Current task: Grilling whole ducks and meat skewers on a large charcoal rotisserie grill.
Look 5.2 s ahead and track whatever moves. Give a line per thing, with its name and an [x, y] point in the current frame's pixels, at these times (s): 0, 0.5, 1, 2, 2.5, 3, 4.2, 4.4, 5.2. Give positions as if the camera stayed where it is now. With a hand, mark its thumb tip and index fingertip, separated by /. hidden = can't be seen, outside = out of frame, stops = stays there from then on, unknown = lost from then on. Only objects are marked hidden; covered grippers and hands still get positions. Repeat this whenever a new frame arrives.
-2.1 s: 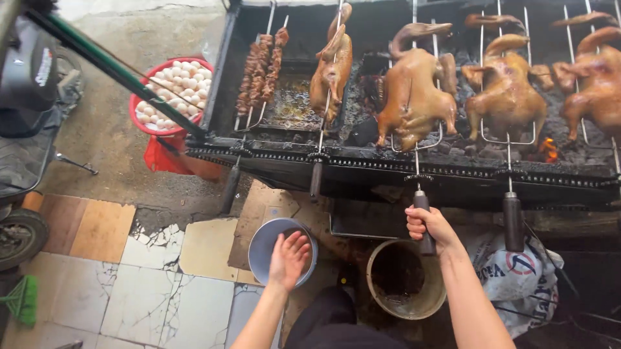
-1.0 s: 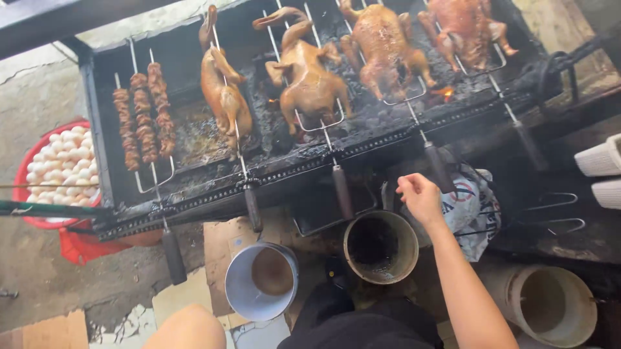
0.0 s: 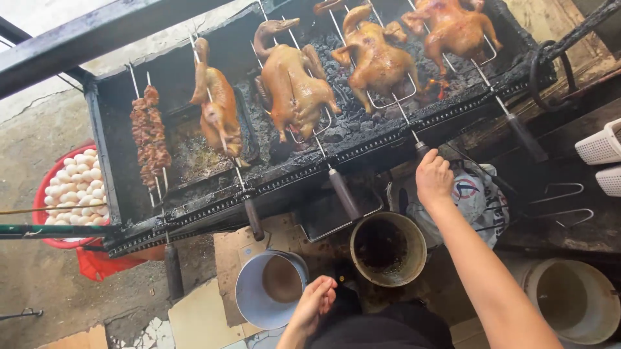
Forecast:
whole roast duck on a spit: [378, 62] [376, 57] [415, 103] [517, 189] [427, 187] [434, 156] [462, 155] [461, 156] [453, 159]
black-handled kitchen knife: hidden hidden hidden hidden hidden hidden [612, 133] [593, 192] [601, 156]
left hand: [331, 280]/[334, 287] [321, 254]/[324, 259] [477, 279]/[487, 289] outside outside outside outside outside outside
right hand: [430, 166]/[437, 150] [423, 160]/[438, 159] [466, 275]/[456, 281] outside outside unknown

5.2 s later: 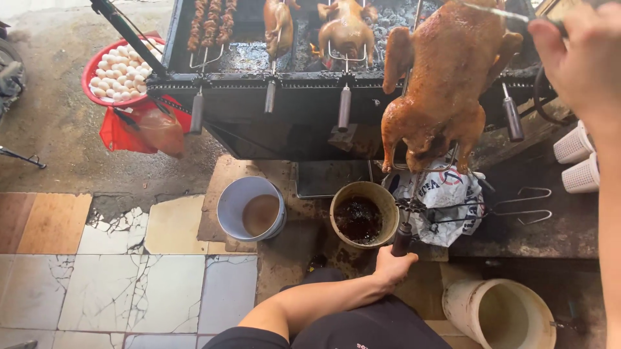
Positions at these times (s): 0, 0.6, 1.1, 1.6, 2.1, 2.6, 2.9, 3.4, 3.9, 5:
whole roast duck on a spit: [443, 82] [450, 82] [451, 83] [446, 83] [434, 85] [431, 88] [430, 88] [432, 85] [432, 83] [437, 80]
black-handled kitchen knife: [519, 17] [491, 131] [482, 141] [481, 159] [462, 146] [488, 172] [502, 168] [500, 133] [468, 183] [473, 181]
right hand: [549, 54]/[572, 57] [496, 135]/[528, 135] [497, 152]/[542, 146] [500, 170]/[539, 169] [445, 172]/[433, 179] [486, 202]/[506, 178] [501, 198]/[518, 170] [498, 152]/[501, 125] [462, 207]/[481, 184] [467, 212]/[484, 188]

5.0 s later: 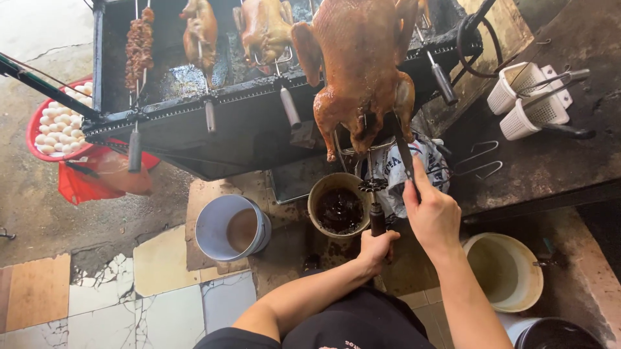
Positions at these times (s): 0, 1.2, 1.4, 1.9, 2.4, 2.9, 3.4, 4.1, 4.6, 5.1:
whole roast duck on a spit: [359, 66] [371, 66] [375, 63] [371, 60] [372, 60] [361, 58] [340, 80] [368, 72] [349, 127] outside
black-handled kitchen knife: [405, 155] [354, 130] [364, 139] [379, 154] [351, 111] [470, 161] [541, 119] hidden hidden hidden
left hand: [397, 234]/[389, 241] [412, 221]/[407, 229] [411, 222]/[407, 228] [412, 225]/[409, 230] [407, 219]/[409, 224] [403, 234]/[395, 238] [336, 229]/[358, 247] [354, 205]/[390, 210] [377, 214]/[403, 226] [274, 163]/[304, 164]
right hand: [407, 185]/[415, 159] [370, 173]/[365, 137] [378, 181]/[372, 146] [382, 193]/[381, 165] [369, 164]/[364, 125] [466, 181]/[485, 160] [555, 116]/[577, 111] [376, 207]/[384, 205] [388, 228]/[395, 225] [359, 122]/[364, 126]

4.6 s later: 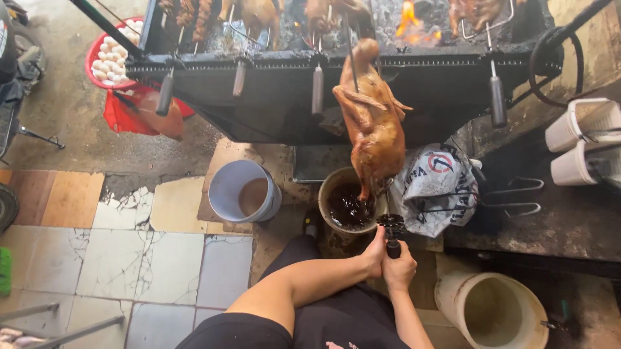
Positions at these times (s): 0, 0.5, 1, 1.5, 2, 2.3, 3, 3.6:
whole roast duck on a spit: [328, 14] [328, 14] [328, 14] [328, 14] [328, 14] [336, 4] [384, 48] [422, 254]
whole roast duck on a spit: [374, 126] outside outside [408, 5] [400, 11] stops
left hand: [381, 222]/[402, 243] [289, 143]/[321, 151] [261, 157]/[282, 164] [272, 153]/[288, 160] [300, 140]/[317, 149] [317, 108]/[343, 117] [363, 207]/[368, 207] outside
right hand: [384, 240]/[393, 239] [385, 124]/[389, 130] [408, 95]/[415, 94] [406, 104]/[421, 98] [320, 106]/[342, 90] [337, 98]/[346, 91] [347, 203]/[346, 197] unknown

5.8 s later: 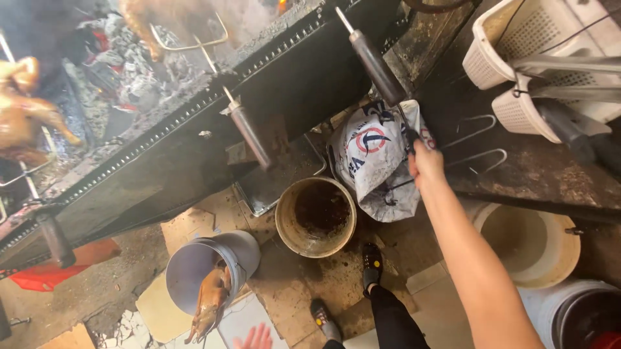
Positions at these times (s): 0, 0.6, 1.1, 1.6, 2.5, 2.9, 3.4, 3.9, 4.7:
long metal coal rake with black handle: [408, 126] [398, 260] [388, 281] [374, 312] [202, 122] [196, 109] [245, 104] [220, 111] [270, 134]
left hand: [239, 325]/[260, 316] outside unknown
right hand: [415, 143]/[412, 154] outside unknown

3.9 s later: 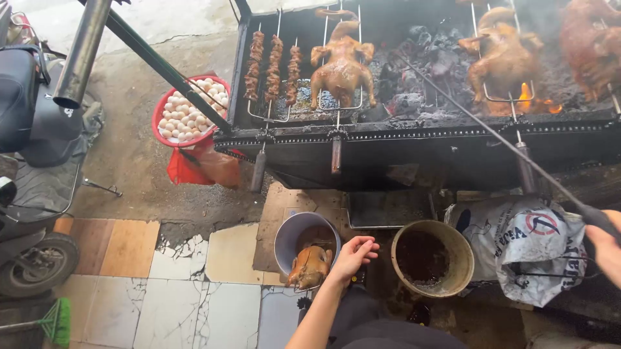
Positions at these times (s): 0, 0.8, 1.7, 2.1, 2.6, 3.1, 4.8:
long metal coal rake with black handle: [495, 136] [506, 171] [490, 182] [495, 172] [489, 184] [484, 193] [477, 162]
left hand: [369, 242]/[373, 240] [386, 239]/[390, 238] [366, 215]/[371, 215] [358, 215]/[364, 214] [353, 215]/[358, 214] [356, 218]/[360, 217] [340, 216]/[344, 215]
right hand: [584, 225]/[583, 225] [594, 276]/[592, 272] [549, 306]/[551, 299] [533, 280]/[535, 280] unknown

